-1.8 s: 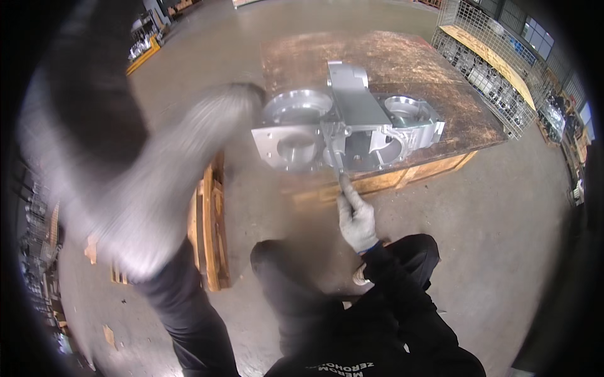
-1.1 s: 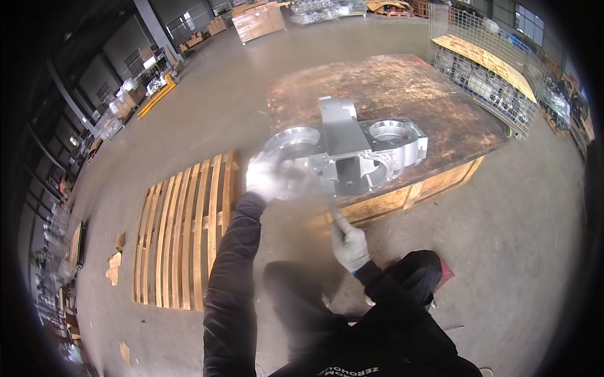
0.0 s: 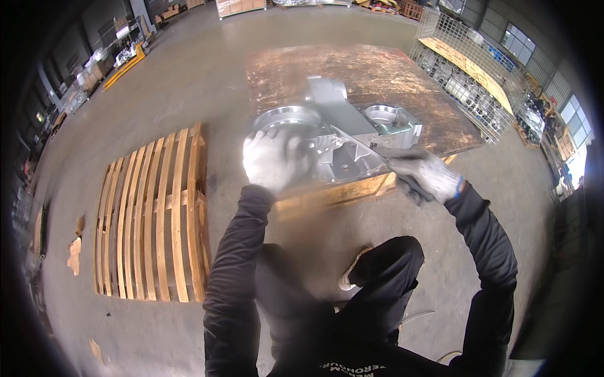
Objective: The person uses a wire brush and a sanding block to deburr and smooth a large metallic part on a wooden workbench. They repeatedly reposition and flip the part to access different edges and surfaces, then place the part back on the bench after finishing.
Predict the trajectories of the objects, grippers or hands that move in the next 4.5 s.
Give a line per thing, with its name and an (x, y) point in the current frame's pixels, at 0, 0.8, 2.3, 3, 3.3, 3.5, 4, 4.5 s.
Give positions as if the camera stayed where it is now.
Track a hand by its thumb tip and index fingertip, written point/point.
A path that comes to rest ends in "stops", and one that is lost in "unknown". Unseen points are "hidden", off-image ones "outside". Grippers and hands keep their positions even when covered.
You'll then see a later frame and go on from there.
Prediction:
large silver metal casting: (335, 137) (338, 142) (345, 143) (342, 140) (339, 138) (340, 137) (341, 140) (351, 136)
metal file with dark green handle: (382, 157) (382, 171) (425, 165) (399, 142) (403, 131) (400, 141) (414, 134) (368, 60)
left hand: (294, 138)/(286, 135) (297, 159)/(289, 158) (292, 164)/(284, 161) (292, 167)/(284, 162) (290, 166)/(283, 160) (287, 167)/(281, 160) (279, 145)/(277, 138) (367, 59)/(370, 73)
right hand: (391, 161)/(381, 163) (387, 182)/(374, 165) (427, 189)/(427, 173) (413, 160)/(403, 149) (418, 144)/(407, 133) (411, 150)/(403, 142) (421, 145)/(414, 134) (398, 121)/(404, 111)

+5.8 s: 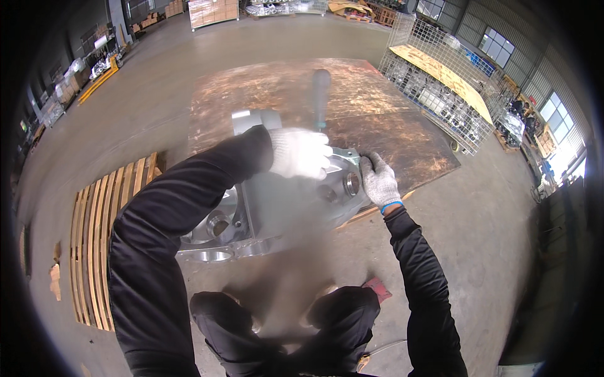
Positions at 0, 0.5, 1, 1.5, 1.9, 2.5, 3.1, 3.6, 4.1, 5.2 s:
large silver metal casting: (272, 196) (274, 201) (273, 203) (272, 201) (276, 203) (285, 215) (269, 197) (279, 194) (278, 191) (270, 198)
metal file with dark green handle: (321, 124) (323, 117) (311, 134) (316, 133) (296, 131) (357, 221) (368, 189) (351, 207) (356, 214) (358, 176)
left hand: (305, 167)/(312, 170) (344, 160)/(340, 154) (329, 181)/(333, 177) (303, 178)/(309, 178) (319, 164)/(329, 162) (276, 182)/(272, 156) (218, 202)/(209, 193) (219, 199)/(214, 191) (216, 195)/(213, 183) (222, 198)/(211, 192)
right hand: (365, 158)/(363, 154) (362, 157)/(363, 155) (362, 157)/(362, 156) (363, 159)/(363, 159) (369, 154)/(372, 152) (347, 247)/(361, 226) (358, 217)/(367, 190) (330, 227)/(350, 210) (349, 224)/(359, 202) (360, 211)/(360, 193)

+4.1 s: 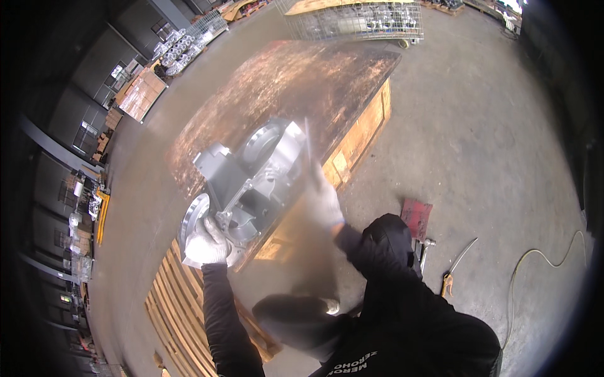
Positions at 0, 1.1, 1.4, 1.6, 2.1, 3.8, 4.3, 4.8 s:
large silver metal casting: (243, 187) (243, 195) (239, 196) (237, 197) (225, 211) (238, 199) (238, 198) (235, 202)
metal file with dark green handle: (311, 160) (289, 134) (276, 154) (278, 169) (281, 187) (282, 256) (300, 233) (294, 229)
left hand: (207, 217)/(204, 212) (214, 217)/(209, 219) (214, 213)/(210, 213) (218, 211)/(211, 210) (210, 220)/(196, 217) (207, 225)/(205, 223) stops
right hand: (309, 171)/(308, 150) (310, 156)/(303, 143) (301, 177)/(286, 158) (298, 189)/(284, 170) (283, 200)/(275, 179) (298, 268)/(284, 254) (314, 237)/(303, 227) (311, 236)/(289, 222)

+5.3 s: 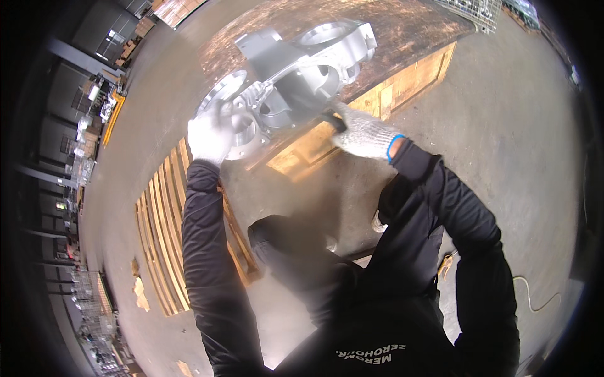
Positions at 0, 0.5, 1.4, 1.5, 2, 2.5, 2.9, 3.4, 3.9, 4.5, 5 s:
large silver metal casting: (285, 77) (285, 78) (285, 88) (279, 92) (278, 101) (284, 101) (277, 99) (282, 84) (281, 83) (281, 79) (282, 77)
metal file with dark green handle: (327, 116) (300, 112) (313, 99) (303, 88) (325, 102) (379, 108) (370, 105) (335, 97) (343, 98) (334, 90) (349, 101)
left hand: (228, 107)/(224, 104) (215, 111)/(212, 107) (227, 103)/(222, 100) (232, 102)/(224, 98) (237, 114)/(233, 103) (234, 103)/(228, 100) (237, 111)/(234, 98) (255, 90)/(236, 86) (258, 88)/(240, 86) (258, 89)/(242, 88) (259, 90)/(245, 89)
right hand: (336, 131)/(326, 109) (298, 130)/(293, 122) (316, 113)/(308, 100) (324, 109)/(312, 97) (352, 112)/(329, 104) (383, 129)/(384, 102) (378, 124)/(379, 107) (326, 99)/(327, 81) (334, 100)/(339, 88) (333, 98)/(331, 85) (345, 106)/(344, 91)

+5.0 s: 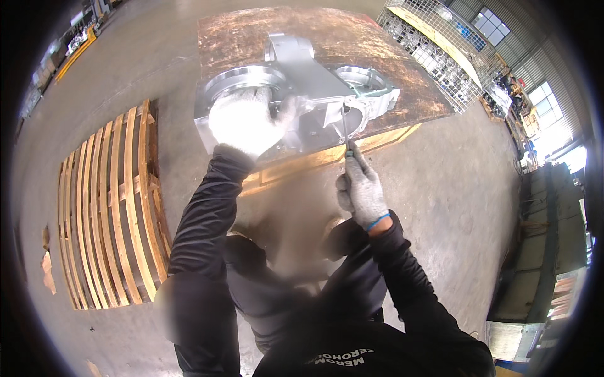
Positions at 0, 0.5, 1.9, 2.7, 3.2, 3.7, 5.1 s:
large silver metal casting: (307, 97) (306, 98) (307, 101) (307, 101) (307, 101) (306, 101) (317, 117)
metal file with dark green handle: (347, 143) (345, 142) (346, 148) (344, 134) (355, 143) (358, 142) (366, 140)
left hand: (291, 100)/(269, 90) (292, 100)/(273, 86) (353, 158)/(345, 146) (354, 140)/(338, 143) (361, 140)/(348, 140) (301, 107)/(263, 94) (304, 97)/(281, 87)
right hand: (345, 147)/(344, 132) (344, 158)/(344, 139) (355, 166)/(348, 168) (352, 154)/(344, 152) (360, 144)/(357, 147) (356, 141)/(356, 140) (367, 141)/(358, 142)

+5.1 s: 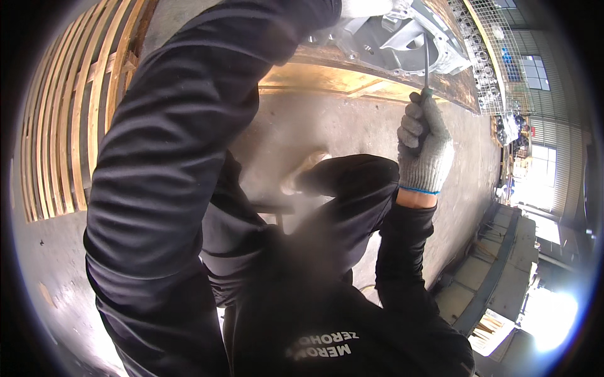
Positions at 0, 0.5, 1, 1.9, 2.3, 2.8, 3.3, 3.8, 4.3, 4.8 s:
large silver metal casting: (387, 33) (380, 28) (375, 27) (382, 29) (384, 27) (376, 21) (384, 16) (378, 24) (383, 15) (389, 15)
metal file with dark green handle: (427, 89) (428, 74) (422, 74) (427, 62) (419, 81) (424, 58) (430, 73) (422, 85) (402, 77) (393, 73)
left hand: (406, 1)/outside (402, 1)/outside (397, 7)/outside (388, 7)/outside (397, 13)/outside (388, 8)/outside (400, 16)/(355, 3) (411, 15)/outside (392, 7)/outside (389, 2)/outside
right hand: (429, 90)/(415, 85) (436, 78)/(426, 74) (434, 94)/(435, 99) (431, 71)/(419, 75) (417, 79)/(408, 90) (419, 74)/(409, 83) (431, 81)/(413, 96) (425, 83)/(414, 89) (394, 83)/(384, 87) (392, 84)/(372, 93)

